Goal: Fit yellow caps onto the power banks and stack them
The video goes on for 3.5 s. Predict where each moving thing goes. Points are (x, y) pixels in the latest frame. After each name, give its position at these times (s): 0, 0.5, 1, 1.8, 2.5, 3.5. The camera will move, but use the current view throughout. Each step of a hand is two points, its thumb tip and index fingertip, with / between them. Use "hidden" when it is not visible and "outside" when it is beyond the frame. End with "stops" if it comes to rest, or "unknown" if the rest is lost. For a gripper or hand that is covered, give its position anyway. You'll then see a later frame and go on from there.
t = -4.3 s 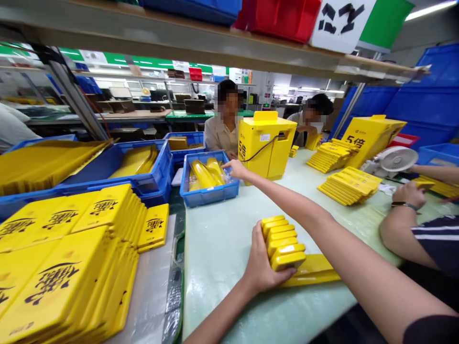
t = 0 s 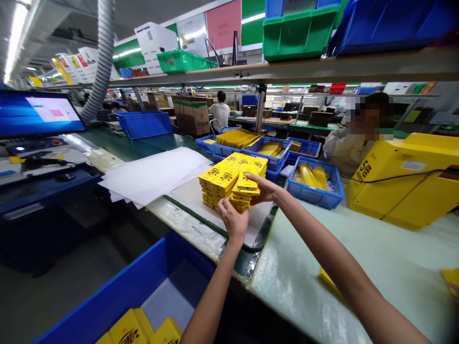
second stack of yellow power banks: (246, 187) (255, 191) (352, 255) (355, 261) (357, 266) (363, 255)
left hand: (243, 206)/(231, 196) (239, 213)/(240, 200) (323, 252)/(348, 227) (361, 301)/(355, 244) (251, 194)/(251, 188) (382, 284)/(362, 223)
right hand: (245, 176)/(243, 184) (254, 182)/(247, 185) (350, 223)/(338, 233) (344, 281)/(357, 236) (344, 283)/(352, 238) (342, 279)/(368, 241)

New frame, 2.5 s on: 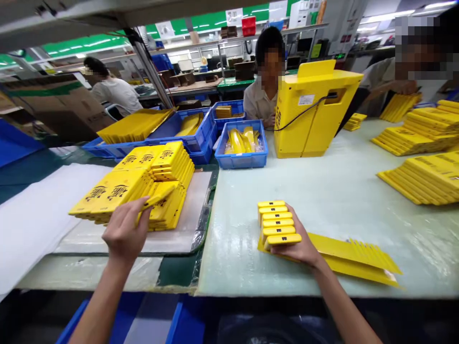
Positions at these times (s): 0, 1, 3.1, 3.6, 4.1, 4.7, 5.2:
second stack of yellow power banks: (278, 226) (283, 210) hidden hidden (309, 213) (312, 218) (312, 217)
thin yellow cap strip: hidden hidden hidden hidden (365, 209) (304, 190) (303, 189)
thin yellow cap strip: hidden hidden hidden hidden (374, 223) (323, 204) (321, 203)
thin yellow cap strip: hidden hidden hidden hidden (385, 237) (335, 210) (333, 207)
left hand: (156, 208)/(154, 200) (297, 229)/(275, 183) unknown
right hand: (268, 252)/(273, 198) (273, 240)/(287, 192) (355, 239)/(352, 238) (366, 246)/(352, 254) (371, 214)/(370, 216) (313, 186)/(314, 193) (314, 186)/(311, 192)

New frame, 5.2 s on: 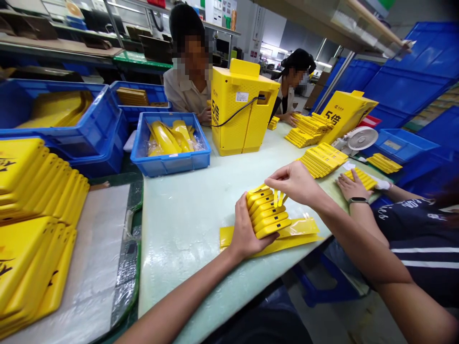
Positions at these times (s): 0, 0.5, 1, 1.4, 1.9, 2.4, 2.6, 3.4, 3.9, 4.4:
thin yellow cap strip: (258, 188) (259, 189) (268, 187) (259, 190) (257, 191) (261, 190) hidden hidden hidden hidden
thin yellow cap strip: (275, 198) (281, 189) (289, 196) (279, 206) (278, 206) (287, 194) (291, 189) (268, 194) (266, 194) (262, 195)
thin yellow cap strip: (285, 199) (293, 192) (300, 196) (288, 209) (294, 202) (300, 195) (302, 192) (292, 204) (298, 209) (287, 206)
right hand: (267, 183)/(265, 189) (270, 182)/(276, 189) (272, 185)/(274, 182) (269, 190)/(264, 189) (270, 190)/(261, 191) (276, 187)/(269, 188) (276, 175)/(274, 180) (273, 200)/(275, 198) (270, 197)/(280, 191) (272, 198)/(272, 192)

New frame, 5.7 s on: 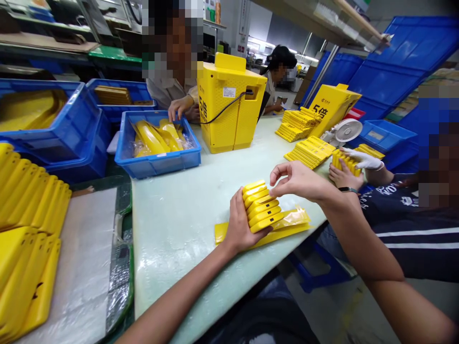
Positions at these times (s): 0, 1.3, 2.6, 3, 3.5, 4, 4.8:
right hand: (270, 196)/(273, 185) (253, 177)/(256, 185) (292, 184)/(297, 189) (268, 196)/(275, 200) (270, 197)/(270, 201) (270, 199)/(269, 203) (272, 202)/(271, 203)

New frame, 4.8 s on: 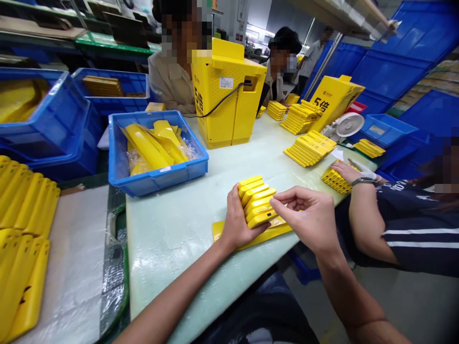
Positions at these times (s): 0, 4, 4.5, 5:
second stack of yellow power banks: (258, 203) (188, 213) (178, 214) (191, 214)
full yellow sticker sheet: hidden (151, 95) (253, 245) (253, 245)
left hand: (268, 224)/(239, 184) (203, 233)/(159, 201) (200, 227)/(154, 199) (211, 229)/(169, 198)
right hand: (271, 201)/(270, 202) (196, 22)/(209, 61) (231, 179)/(216, 176) (232, 184)/(229, 182)

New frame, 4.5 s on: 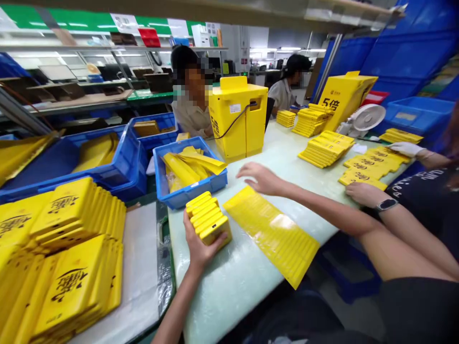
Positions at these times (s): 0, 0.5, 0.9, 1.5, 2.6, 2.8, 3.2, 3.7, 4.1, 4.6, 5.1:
second stack of yellow power banks: (208, 220) (218, 219) (220, 220) (223, 218) (223, 217) (222, 218) (225, 216) (224, 217) (222, 218) (225, 217) (225, 216)
left hand: (226, 230)/(189, 208) (235, 231)/(200, 206) (236, 235)/(199, 208) (239, 236)/(201, 207) (243, 235)/(202, 206) stops
right hand: (249, 186)/(236, 185) (251, 191)/(248, 190) (252, 192)/(247, 193) (248, 193)/(248, 194) (219, 234)/(220, 220) (218, 233)/(219, 222) (218, 222)/(232, 216) (216, 229)/(223, 229) (205, 225)/(213, 226) (222, 221)/(225, 223) (218, 204)/(221, 207)

